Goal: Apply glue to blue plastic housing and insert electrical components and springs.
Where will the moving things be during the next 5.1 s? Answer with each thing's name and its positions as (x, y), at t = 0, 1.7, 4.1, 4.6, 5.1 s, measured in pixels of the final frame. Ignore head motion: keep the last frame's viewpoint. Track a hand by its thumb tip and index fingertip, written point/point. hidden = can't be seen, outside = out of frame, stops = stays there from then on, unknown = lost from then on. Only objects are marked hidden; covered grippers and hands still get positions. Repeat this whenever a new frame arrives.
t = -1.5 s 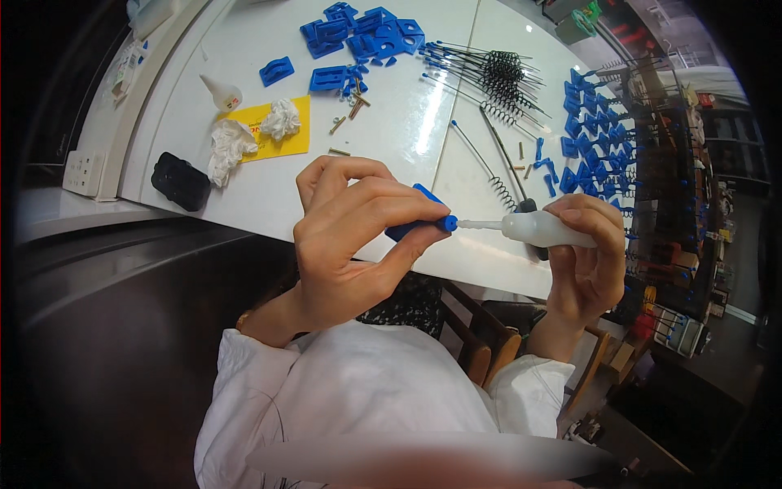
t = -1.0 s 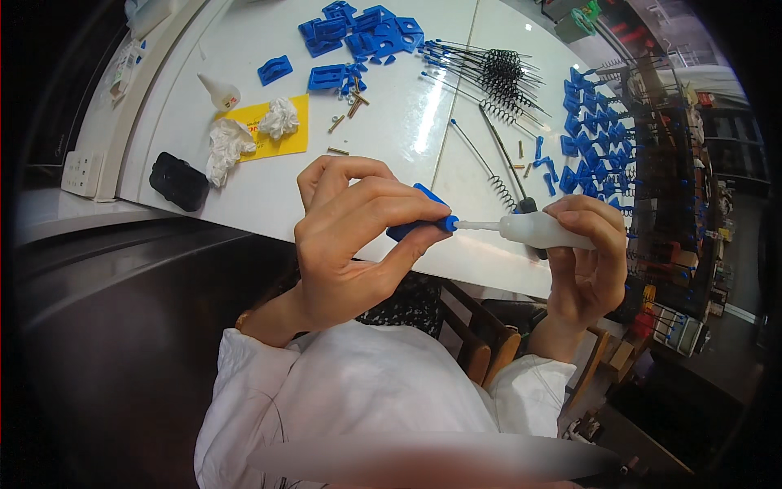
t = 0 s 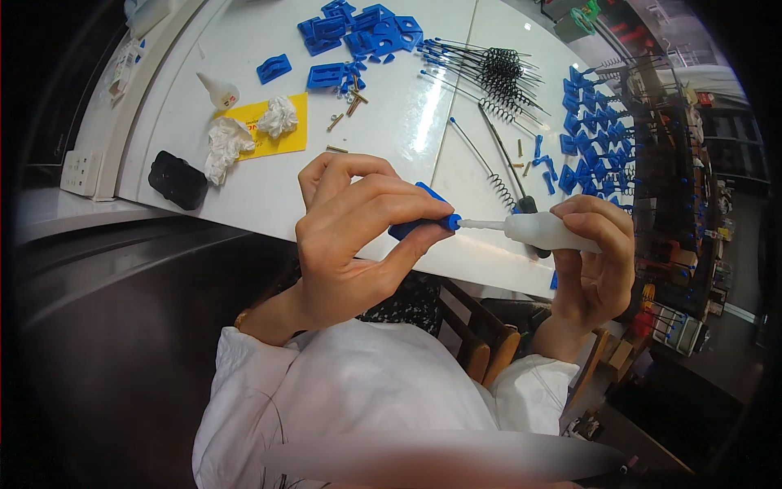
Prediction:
blue plastic base with socket: (424, 220) hidden (428, 223) (428, 223) (407, 220)

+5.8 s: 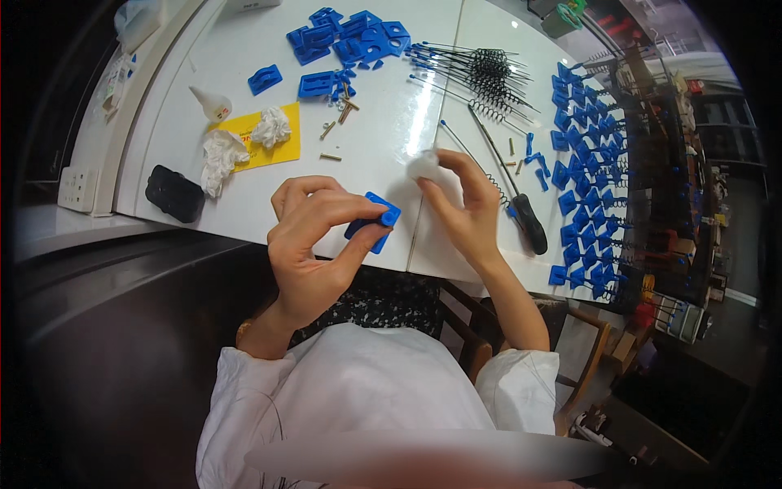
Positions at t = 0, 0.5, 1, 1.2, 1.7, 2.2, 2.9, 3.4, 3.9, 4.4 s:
blue plastic base with socket: (376, 221) (378, 226) (445, 232) (448, 228) stops
translucent white glue bottle: (433, 175) (404, 155) stops
black coiled antenna wire with blue ends: (489, 180) (489, 180) (487, 182) (488, 181) (544, 223) (512, 225) (510, 225) (510, 225) (502, 226) (505, 228)
left hand: (381, 230)/(381, 212) (376, 231)/(376, 217) (442, 236)/(444, 226) (449, 232)/(449, 222) (449, 227)/(452, 216) stops
right hand: (426, 183)/(434, 155) (503, 192)/(505, 180) (511, 220)/(509, 211) (505, 217)/(505, 208) (515, 224)/(530, 206) (508, 226)/(533, 205) (505, 225)/(531, 210) (507, 225)/(533, 211) (496, 222)/(525, 205) (497, 223)/(526, 206)

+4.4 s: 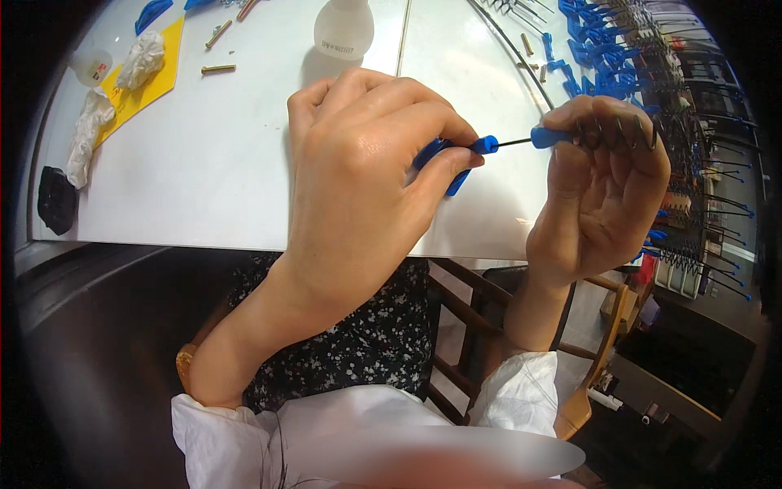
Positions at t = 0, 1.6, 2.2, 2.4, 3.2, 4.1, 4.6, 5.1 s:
blue plastic base with socket: (445, 156) (453, 161) (453, 164) (459, 164) hidden (454, 161) (455, 160) hidden
black coiled antenna wire with blue ends: (613, 132) (581, 132) (579, 135) (579, 135) stops
right hand: (561, 138)/(622, 99) (521, 144)/(558, 102) (520, 149)/(559, 103) unknown

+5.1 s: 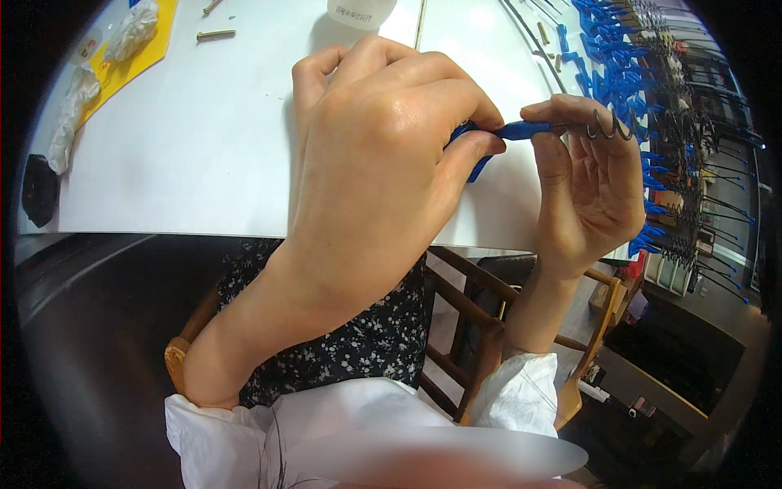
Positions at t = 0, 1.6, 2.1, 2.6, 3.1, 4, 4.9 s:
right hand: (539, 135)/(578, 88) (518, 138)/(551, 105) (538, 135)/(546, 108) (545, 133)/(542, 108) (537, 139)/(541, 107) (541, 134)/(543, 105) (567, 127)/(595, 94)

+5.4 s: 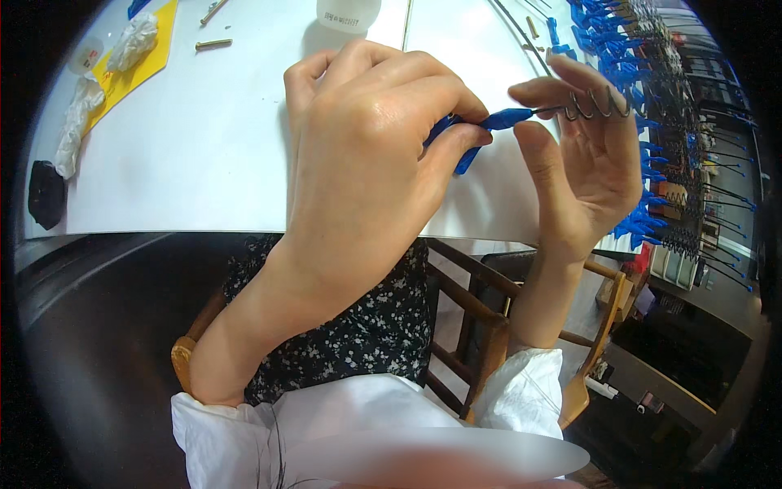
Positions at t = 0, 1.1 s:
blue plastic base with socket: (455, 138) (458, 122)
left hand: (463, 132)/(465, 113) (472, 121)/(485, 88)
right hand: (524, 118)/(565, 61) (548, 118)/(582, 74)

